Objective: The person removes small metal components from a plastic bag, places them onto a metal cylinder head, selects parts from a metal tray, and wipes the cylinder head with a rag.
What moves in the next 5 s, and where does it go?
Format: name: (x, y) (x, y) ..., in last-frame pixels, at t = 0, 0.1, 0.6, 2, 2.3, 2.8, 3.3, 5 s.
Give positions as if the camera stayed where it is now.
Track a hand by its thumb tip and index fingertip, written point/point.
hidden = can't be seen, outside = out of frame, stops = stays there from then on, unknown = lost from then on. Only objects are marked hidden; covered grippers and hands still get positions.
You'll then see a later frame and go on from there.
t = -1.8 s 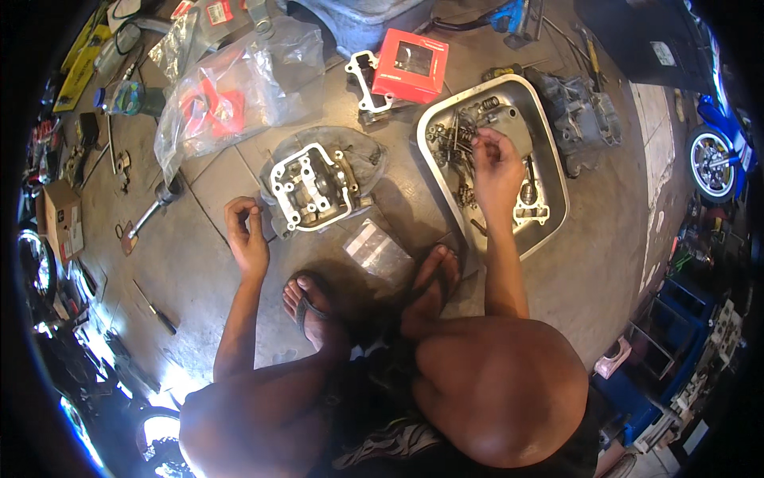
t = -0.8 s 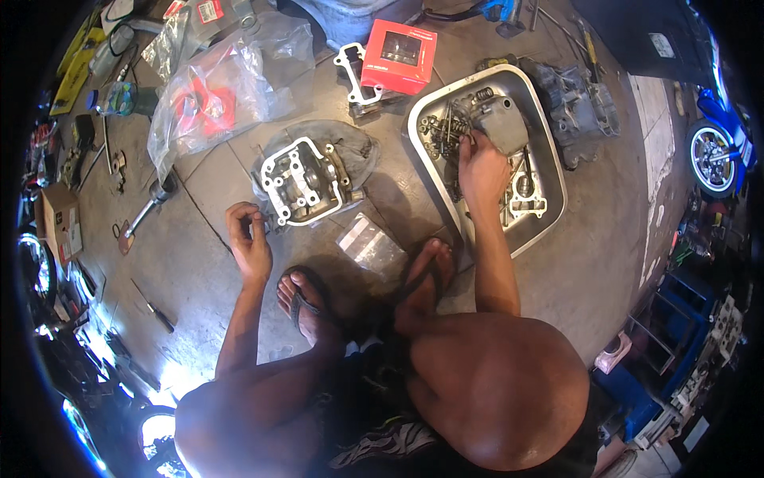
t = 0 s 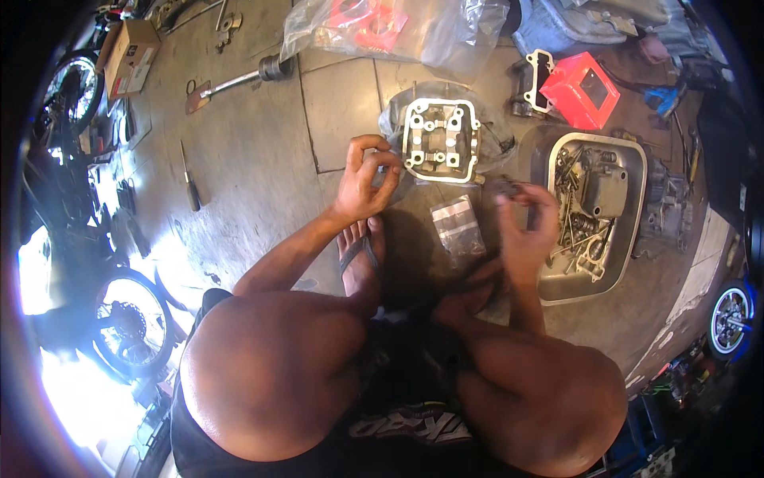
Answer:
dark valve spring: (506, 189) (460, 192) (430, 170) stops
left hand: (388, 168)/(390, 162) (394, 175)/(395, 168) (403, 177)/(402, 170) (410, 171)/(404, 162) (393, 167)/(386, 151) (386, 161)/(379, 150) (385, 160)/(380, 150) (376, 143)/(372, 133)
right hand: (499, 197)/(517, 187) (460, 201)/(478, 187) (430, 186)/(440, 173) (442, 187)/(450, 185) (536, 176)/(543, 171) (556, 179)/(557, 167) (568, 185)/(572, 179) (566, 256)/(566, 247)

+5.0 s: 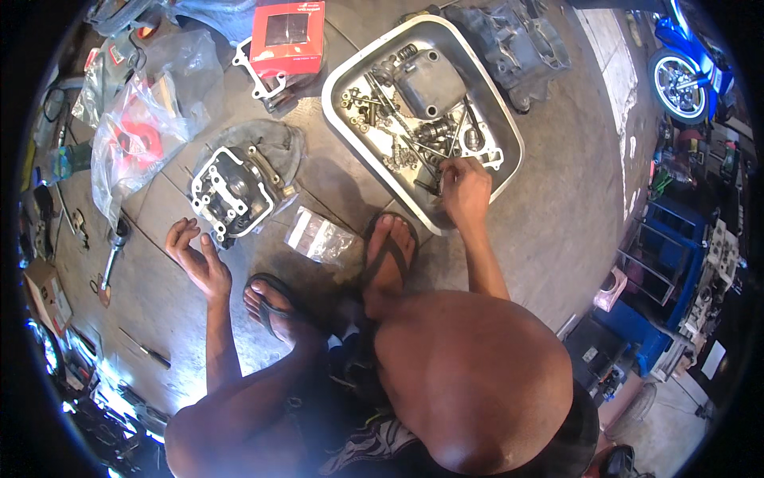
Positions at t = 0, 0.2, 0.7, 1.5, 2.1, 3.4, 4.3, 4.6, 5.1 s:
metal cylinder head: (236, 194) (236, 194) (236, 194) (236, 194) (236, 194) (238, 191) (164, 274) (157, 290) (144, 305)
grey rag: (265, 143) (265, 143) (265, 143) (265, 143) (265, 143) (265, 143) (249, 170) (244, 176) (107, 250)
dark valve spring: (242, 221) (242, 221) (242, 221) (242, 221) (242, 221) (250, 219) (185, 314) (180, 325) (164, 342)
dark valve spring: (406, 53) (406, 53) (419, 48) (306, 102) (213, 174) (214, 177) (128, 274) (125, 297) hidden
left hand: (203, 233)/(196, 228) (205, 232)/(197, 225) (211, 231)/(202, 228) (218, 228)/(206, 223) (226, 229)/(198, 213) (261, 225)/(209, 183) (201, 322)/(124, 293) (186, 339)/(120, 311) (140, 345)/(108, 321)
right hand: (452, 170)/(447, 161) (451, 164)/(448, 154) (411, 53)/(431, 36) (212, 163)/(200, 152) (228, 152)/(220, 141) (318, 172)/(314, 157) (264, 149)/(258, 137) (260, 143)/(266, 129) (81, 256)/(81, 225)

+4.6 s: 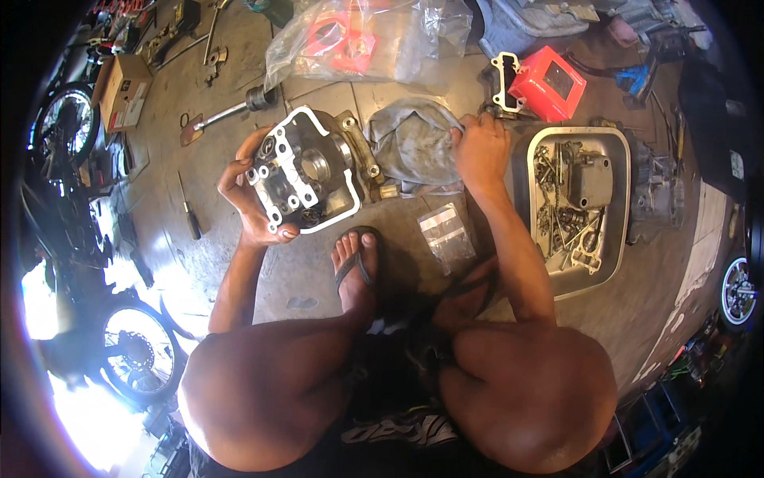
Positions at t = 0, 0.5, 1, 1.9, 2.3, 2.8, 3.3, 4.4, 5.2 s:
metal cylinder head: (310, 170) (266, 170) (271, 180) (250, 174) (273, 180) (345, 146) (361, 135) (359, 133) (349, 118)
grey rag: (415, 143) (315, 96) (404, 125) (346, 104) (377, 123) (412, 131) stops
dark valve spring: (310, 216) (260, 216) (266, 224) (242, 219) (264, 223) (334, 180) (354, 161) (359, 160) (345, 151)
dark valve spring: (269, 147) hidden hidden hidden hidden hidden hidden hidden (309, 98)
left hand: (299, 232)/(243, 154) (232, 199)/(207, 151) (246, 237)/(195, 173) (217, 210)/(186, 163) (254, 227)/(208, 170) (323, 185)/(285, 123) (351, 166)/(318, 121) (356, 161)/(323, 116) (338, 152)/(290, 104)
right hand: (454, 131)/(466, 124) (347, 66)/(359, 47) (443, 170)/(450, 167) (351, 101)/(359, 84) (435, 131)/(439, 121) (553, 170)/(557, 163) (538, 165)/(540, 151) (535, 163)/(546, 155) (435, 146)/(443, 143)

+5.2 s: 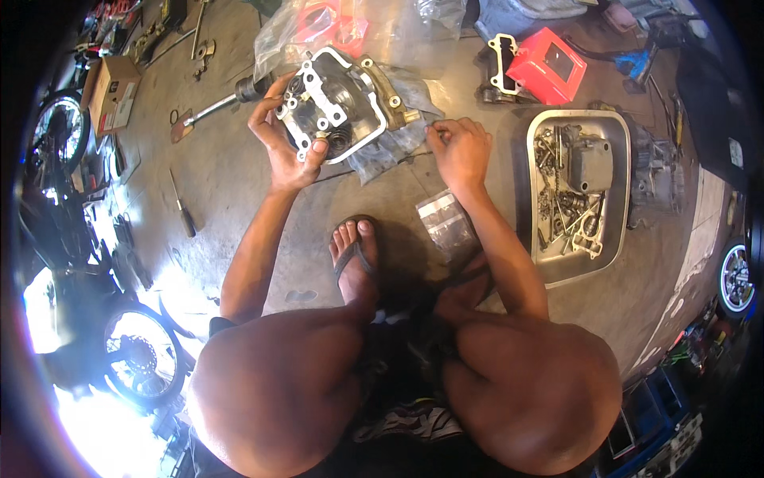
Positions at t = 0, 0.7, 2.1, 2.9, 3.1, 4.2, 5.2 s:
metal cylinder head: (340, 105) (375, 109) (434, 120) (436, 123) (439, 125) (437, 127) (435, 117)
dark valve spring: (338, 140) (376, 145) (438, 149) (440, 150) (443, 153) (440, 154) (440, 146)
dark valve spring: (298, 86) (341, 82) (416, 93) (420, 95) (425, 97) (423, 100) (416, 94)
left hand: (330, 141)/(279, 94) (374, 142)/(322, 92) (436, 150)/(404, 97) (437, 153)/(413, 98) (437, 155)/(415, 99) (434, 159)/(418, 101) (430, 152)/(416, 96)
right hand: (430, 132)/(438, 129) (440, 146)/(444, 137) (468, 159)/(458, 132) (453, 162)/(452, 139) (454, 163)/(453, 144) (463, 165)/(485, 150) (446, 149)/(458, 140)

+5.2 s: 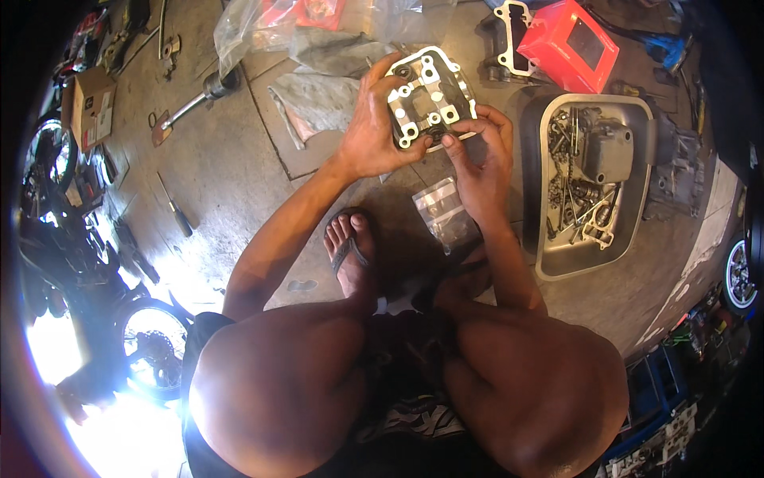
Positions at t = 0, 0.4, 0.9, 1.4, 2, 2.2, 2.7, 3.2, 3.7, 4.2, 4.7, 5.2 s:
dark valve spring: (437, 133) (436, 134) (432, 131) (422, 131) (427, 129) (427, 129) (427, 129) (427, 129) (432, 129) (436, 129) (433, 129) (429, 130)
small round spring retainer: hidden hidden hidden hidden hidden hidden hidden hidden hidden (499, 149) (432, 132) (429, 133)
left hand: (426, 138)/(405, 77) (426, 141)/(404, 79) (423, 129)/(398, 72) (416, 132)/(390, 72) (417, 134)/(393, 73) (418, 137)/(390, 71) (416, 138)/(398, 72) (416, 136)/(396, 69) (419, 136)/(401, 71) (422, 136)/(407, 71) (419, 135)/(405, 70) (416, 131)/(398, 71)
right hand: (444, 138)/(458, 127) (445, 138)/(461, 132) (466, 138)/(486, 126) (565, 163)/(566, 151) (560, 158)/(564, 151) (553, 155)/(560, 147) (553, 159)/(563, 152) (554, 154)/(560, 148) (553, 159)/(560, 157) (498, 157)/(510, 153) (441, 152)/(444, 142) (439, 147)/(447, 133)

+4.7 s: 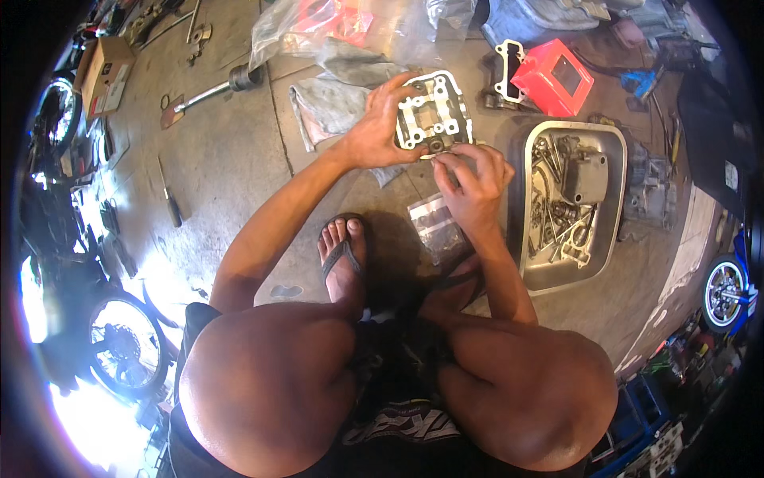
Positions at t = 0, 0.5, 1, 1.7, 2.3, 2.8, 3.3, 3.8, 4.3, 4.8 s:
left hand: (422, 150)/(418, 90) (419, 146)/(413, 90) (414, 148)/(406, 91) (421, 149)/(412, 88) (421, 151)/(415, 90) (399, 167)/(373, 114) (384, 171)/(360, 129) (388, 166)/(373, 132) (432, 158)/(436, 145) (432, 157)/(432, 144)
right hand: (441, 165)/(446, 154) (440, 160)/(449, 147) (543, 185)/(551, 181) (558, 173)/(559, 171) (560, 169)/(563, 170) (555, 180)/(555, 174) (554, 181)/(552, 175) (555, 172)/(560, 164) (446, 162)/(453, 156) (446, 154)/(452, 150)

